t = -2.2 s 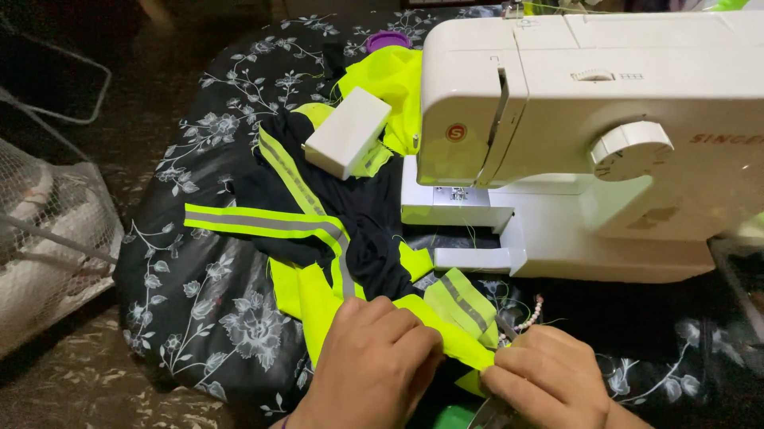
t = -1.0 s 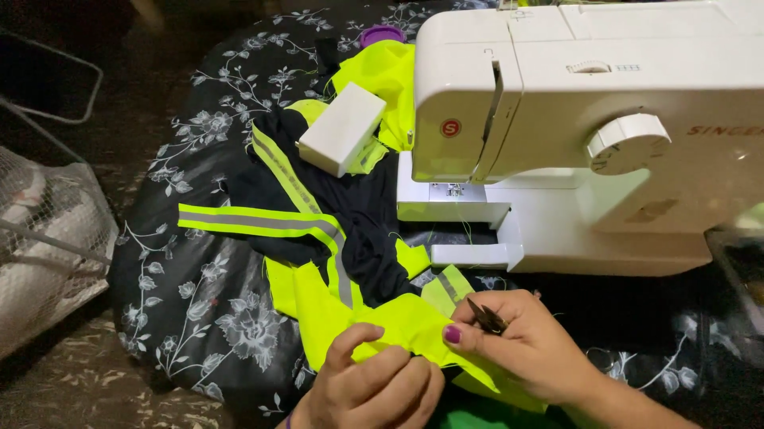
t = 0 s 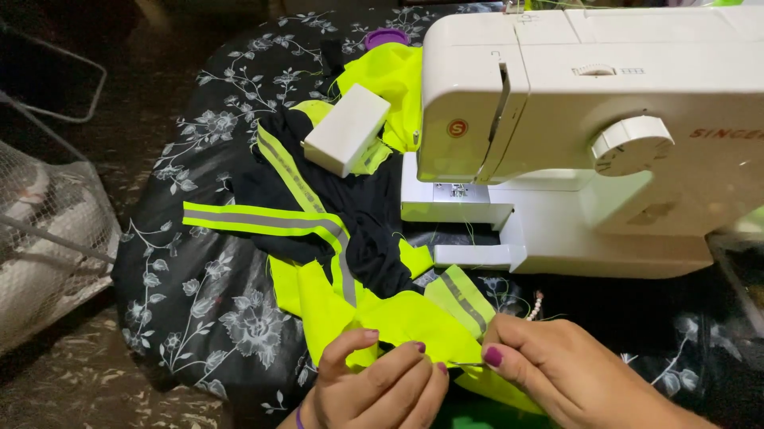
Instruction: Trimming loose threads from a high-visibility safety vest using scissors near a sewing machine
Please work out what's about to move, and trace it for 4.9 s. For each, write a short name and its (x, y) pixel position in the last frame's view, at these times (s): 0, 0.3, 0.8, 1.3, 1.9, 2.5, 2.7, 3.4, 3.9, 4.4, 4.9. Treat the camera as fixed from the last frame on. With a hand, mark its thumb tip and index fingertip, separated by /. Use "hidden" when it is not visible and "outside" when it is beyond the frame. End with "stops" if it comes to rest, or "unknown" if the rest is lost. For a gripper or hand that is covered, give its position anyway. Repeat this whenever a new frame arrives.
small thread snips: (473, 365) (474, 364) (473, 363) (480, 367) (477, 369) (475, 366) (475, 370) (498, 331) (498, 327) (496, 327) (496, 320)
left hand: (439, 377)/(441, 378) (439, 376)/(442, 378) (445, 377)/(446, 379) (456, 381)/(457, 379) (446, 377)/(448, 385) (447, 373)/(446, 386) (444, 374)/(446, 389) (443, 375)/(450, 394) (472, 377)/(454, 383) (464, 352)/(457, 371) (476, 370)/(471, 387)
right hand: (492, 355)/(505, 366) (492, 355)/(507, 367) (486, 347)/(502, 373) (493, 355)/(497, 376) (493, 358)/(493, 370) (495, 358)/(492, 363) (493, 364)/(496, 365) (467, 352)/(481, 359) (467, 342)/(487, 360) (466, 340)/(483, 358) (473, 339)/(472, 352)

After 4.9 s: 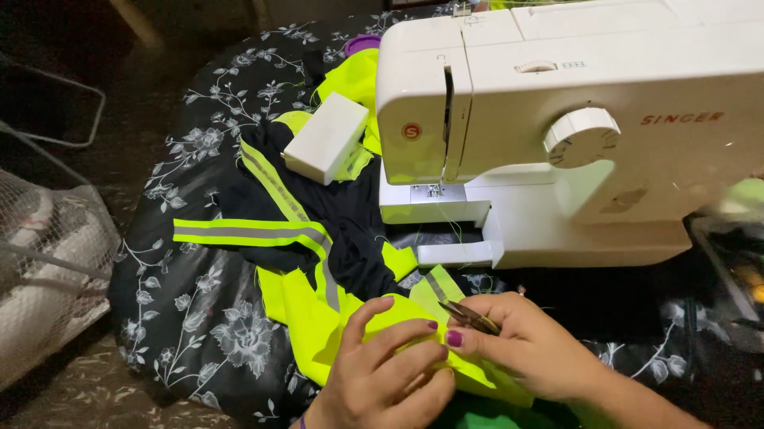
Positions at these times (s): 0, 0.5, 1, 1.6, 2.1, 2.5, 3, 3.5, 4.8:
small thread snips: (472, 317) (509, 325) (492, 361) (476, 369) (478, 367) (483, 377) (489, 374) (489, 378) (493, 380)
left hand: (444, 367)/(441, 385) (457, 347)/(454, 351) (450, 350)/(454, 361) (450, 349)/(459, 369) (452, 345)/(460, 366) (453, 348)/(461, 372) (452, 347)/(461, 356) (451, 341)/(460, 350) (458, 350)/(465, 358)
right hand: (448, 338)/(451, 350) (502, 337)/(481, 344) (484, 369)/(461, 365) (472, 383)/(449, 368) (475, 376)/(452, 371) (489, 352)/(457, 381) (487, 346)/(474, 387) (488, 348)/(472, 393) (489, 350)/(477, 394)

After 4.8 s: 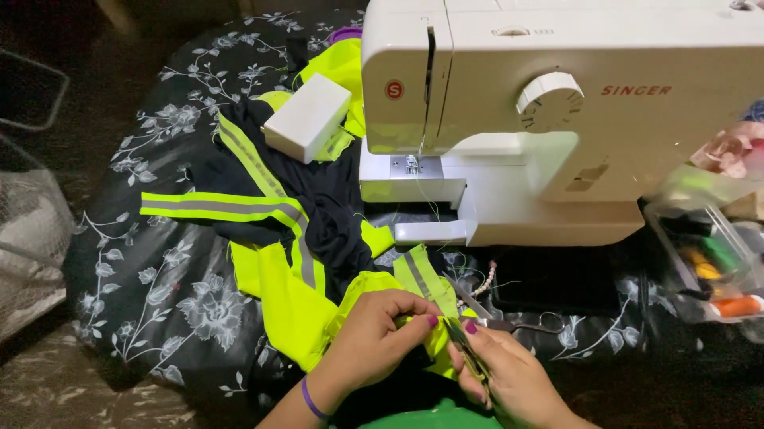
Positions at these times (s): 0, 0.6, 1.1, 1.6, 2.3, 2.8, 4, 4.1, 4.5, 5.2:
right hand: (464, 323)/(451, 366) (462, 321)/(449, 366) (475, 314)/(462, 348) (464, 322)/(453, 366) (472, 317)/(461, 357) (467, 322)/(456, 366) (467, 319)/(459, 359) (465, 321)/(456, 364) stops

